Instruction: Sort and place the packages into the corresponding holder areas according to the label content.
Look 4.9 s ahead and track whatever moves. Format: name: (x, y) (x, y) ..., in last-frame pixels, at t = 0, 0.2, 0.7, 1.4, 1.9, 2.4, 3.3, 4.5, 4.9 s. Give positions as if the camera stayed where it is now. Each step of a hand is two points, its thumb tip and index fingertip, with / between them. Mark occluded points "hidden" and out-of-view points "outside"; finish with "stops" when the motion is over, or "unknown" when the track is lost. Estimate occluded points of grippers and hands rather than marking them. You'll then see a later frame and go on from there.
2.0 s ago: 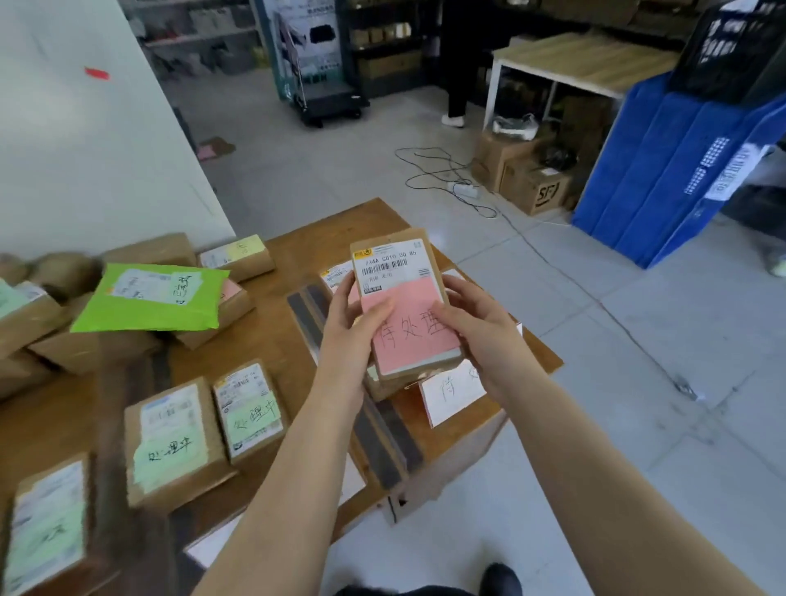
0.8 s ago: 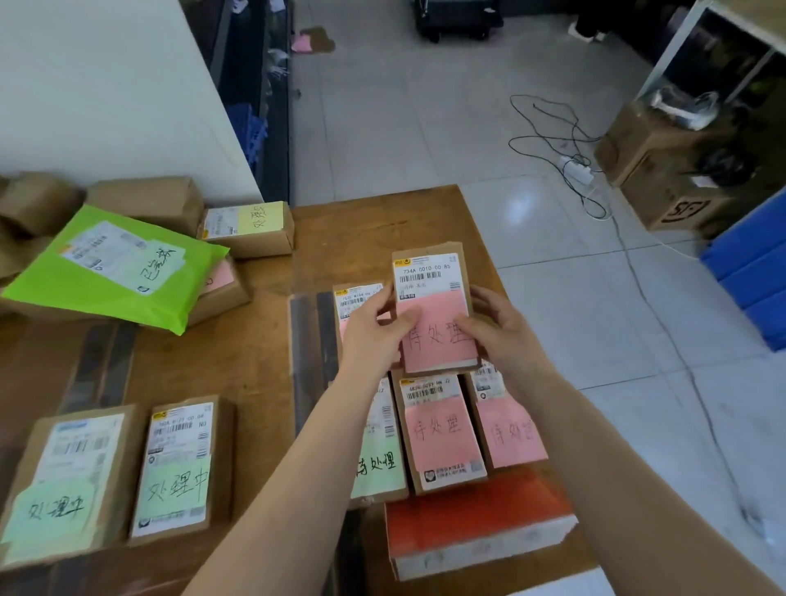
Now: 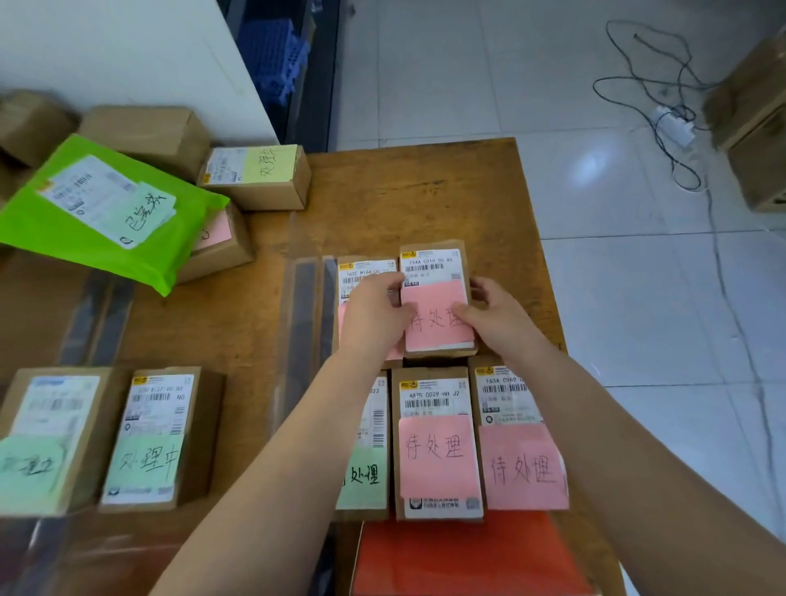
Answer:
cardboard box with pink 待处理 note: (436, 299) (435, 304) (422, 310) stops
green mailer bag with 已完成 note: (108, 213) (108, 213) (108, 213) (108, 213) (108, 213) (108, 213) (114, 197) outside outside
cardboard box with yellow 处理中 note: (255, 176) (255, 176) (255, 176) (255, 176) (255, 176) (255, 176) (260, 185) outside outside
left hand: (409, 303)/(406, 274) (408, 306)/(406, 275) (214, 310)/(176, 242) outside outside (73, 263)/(32, 230) (148, 232)/(70, 215) outside outside
right hand: (449, 304)/(465, 277) (449, 317)/(468, 278) (302, 278)/(290, 215) outside (36, 368)/(42, 277) (162, 221)/(170, 180) (245, 208)/(275, 178) outside outside

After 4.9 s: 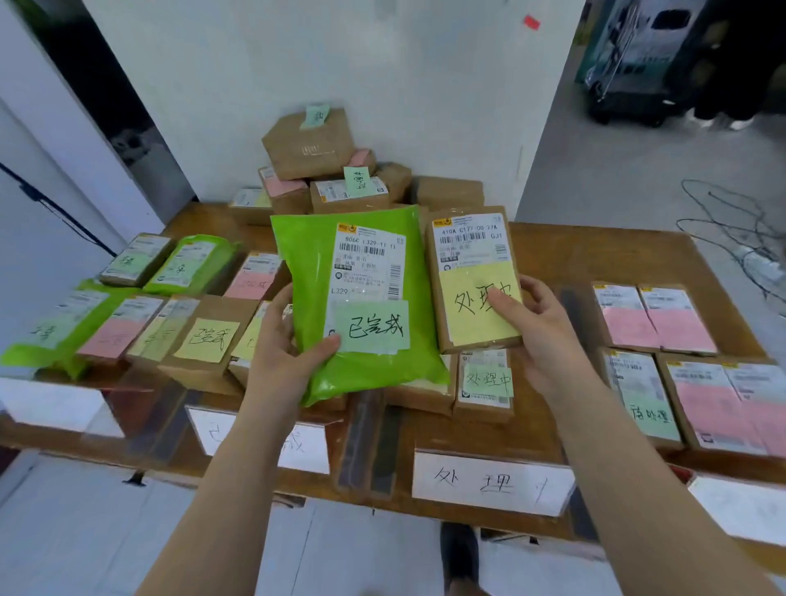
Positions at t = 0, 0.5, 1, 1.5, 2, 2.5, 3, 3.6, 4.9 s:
green mailer bag with 已完成 note: (359, 299) (406, 335) (441, 331) (449, 347) (454, 347) (404, 308) (262, 309) (262, 260) (313, 281)
cardboard box with yellow 处理中 note: (475, 278) (533, 329) (548, 348) (534, 378) (534, 382) (550, 384) stops
left hand: (337, 339)/(301, 284) (377, 372)/(353, 312) (421, 358)/(400, 310) (432, 369)/(412, 325) (437, 367)/(415, 324) (377, 340)/(357, 291) (225, 336)/(205, 285) (227, 274)/(215, 241) (287, 287)/(285, 265)
right hand: (486, 292)/(500, 276) (543, 347)/(567, 333) (558, 356)/(585, 344) (553, 378)/(572, 372) (541, 384)/(556, 363) (437, 327)/(445, 310) (271, 342)/(303, 317) (267, 283)/(300, 262) (317, 302)/(339, 295)

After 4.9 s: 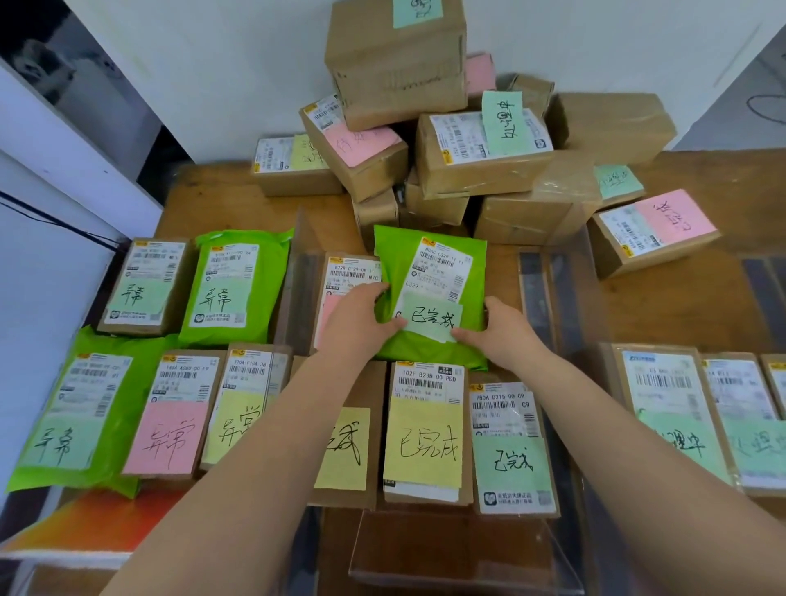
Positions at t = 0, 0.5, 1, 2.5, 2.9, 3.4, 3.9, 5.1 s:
large plain cardboard box with green 处理中 note: (397, 59) (397, 59) (397, 59) (397, 59) (397, 59) (394, 49) (402, 46) (324, 79)
cardboard box with shipping label and green 处理中 note: (484, 150) (484, 150) (484, 150) (484, 150) (484, 150) (475, 156) (472, 159) (539, 158)
left hand: (405, 315)/(384, 275) (399, 322)/(389, 291) (395, 306)/(388, 267) (530, 185)/(497, 112) (422, 94)/(391, 47) (362, 54)/(326, 64) (381, 44)/(346, 54) (265, 94)/(239, 70)
right hand: (452, 330)/(471, 309) (453, 342)/(470, 313) (469, 313)/(490, 267) (705, 198)/(723, 71) (548, 136)/(565, 70) (483, 141)/(538, 113) (478, 147)/(511, 147) (582, 149)/(615, 116)

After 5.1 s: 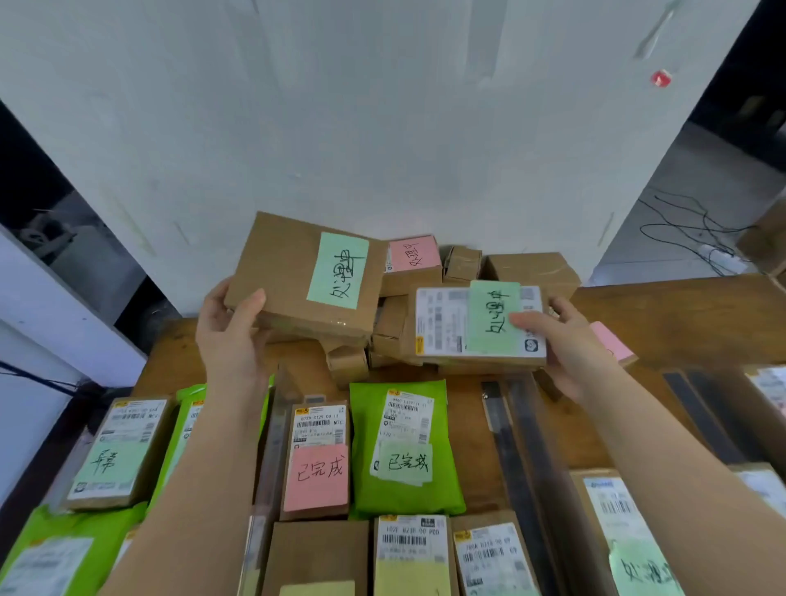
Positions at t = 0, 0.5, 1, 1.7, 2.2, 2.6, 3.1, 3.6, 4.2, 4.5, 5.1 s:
large plain cardboard box with green 处理中 note: (307, 278) (470, 458) outside (741, 537) (691, 420) (647, 394) (643, 407) (655, 420) (651, 429) (656, 430) (657, 432)
cardboard box with shipping label and green 处理中 note: (476, 324) (618, 393) outside outside outside (739, 384) (703, 407) (705, 419) (724, 422) stops
cardboard box with pink 已完成 note: (609, 347) (609, 347) (609, 347) (609, 347) (609, 347) (609, 347) (609, 347) (609, 347) (609, 347) (609, 347) (590, 344)
left hand: (260, 293)/(240, 276) (409, 469)/(377, 416) outside (674, 458)/(674, 451) (648, 360)/(646, 352) (612, 341)/(605, 336) (606, 357)/(611, 352) (624, 367)/(618, 363) (635, 413)/(598, 386) (607, 391)/(573, 369) (566, 351)/(536, 340)
right hand: (506, 319)/(525, 295) (667, 433)/(667, 401) outside outside outside (749, 400)/(744, 385) (714, 420)/(712, 407) (716, 443)/(705, 429) (701, 446)/(685, 401) (673, 403)/(666, 364) (597, 327)/(600, 321)

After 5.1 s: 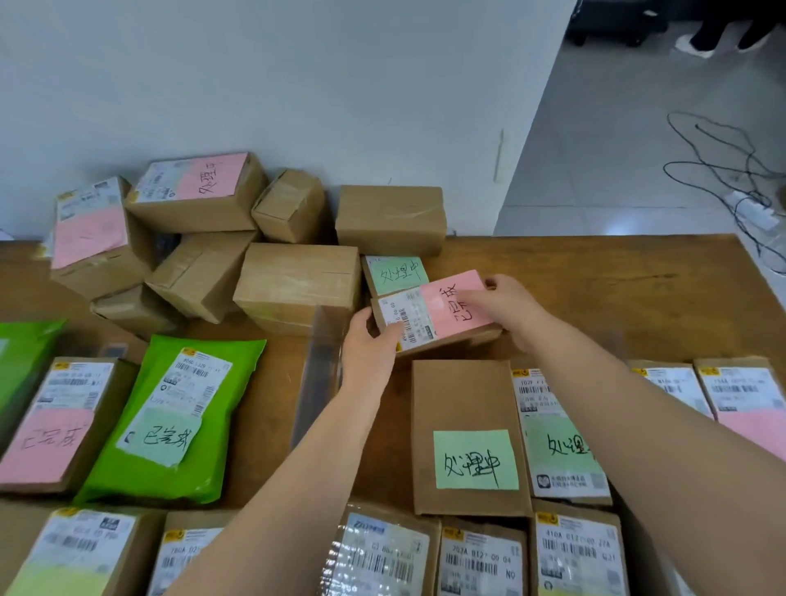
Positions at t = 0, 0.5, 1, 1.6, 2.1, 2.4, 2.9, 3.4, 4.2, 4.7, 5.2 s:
cardboard box with pink 已完成 note: (436, 313) (505, 270) (512, 228) (523, 245) (591, 217) (711, 251) outside hidden hidden hidden hidden
cardboard box with green 已完成 note: (391, 219) (395, 215) (394, 220) (402, 213) (406, 185) (461, 270) (478, 541) outside outside outside outside
left hand: (396, 320)/(373, 301) (392, 231)/(366, 209) (391, 233)/(350, 208) (385, 188)/(344, 158) (405, 198)/(328, 143) (467, 365)/(465, 255) outside unknown
right hand: (451, 292)/(474, 282) (530, 241)/(539, 229) (544, 211)/(552, 217) (560, 226)/(573, 225) (645, 218)/(653, 216) (741, 294)/(708, 276) outside outside unknown

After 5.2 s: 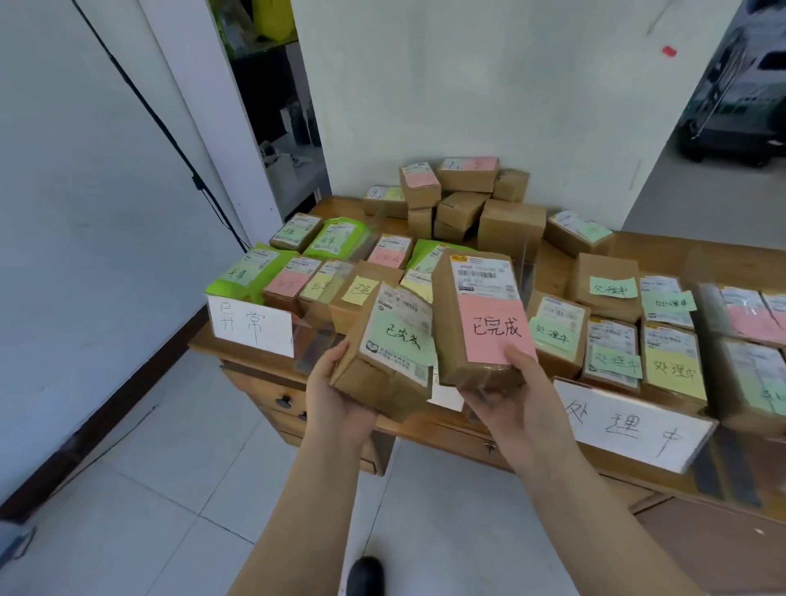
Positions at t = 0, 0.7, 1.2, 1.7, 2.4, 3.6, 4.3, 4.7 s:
cardboard box with pink 已完成 note: (483, 320) (392, 268) (428, 250) (483, 245) (488, 275) (487, 267) stops
cardboard box with green 已完成 note: (387, 350) (316, 271) (365, 247) (398, 226) (403, 234) (434, 250) stops
left hand: (355, 342)/(375, 332) (292, 272)/(306, 260) (343, 251)/(344, 242) (380, 226)/(381, 227) (385, 233)/(386, 234) (426, 249)/(424, 245) (417, 175)/(407, 170) (421, 180)/(409, 176)
right hand: (499, 346)/(494, 337) (388, 294)/(390, 289) (427, 271)/(429, 271) (481, 251)/(490, 259) (492, 291)/(502, 290) (438, 260)/(445, 258) (451, 188)/(474, 177) (468, 169)/(481, 154)

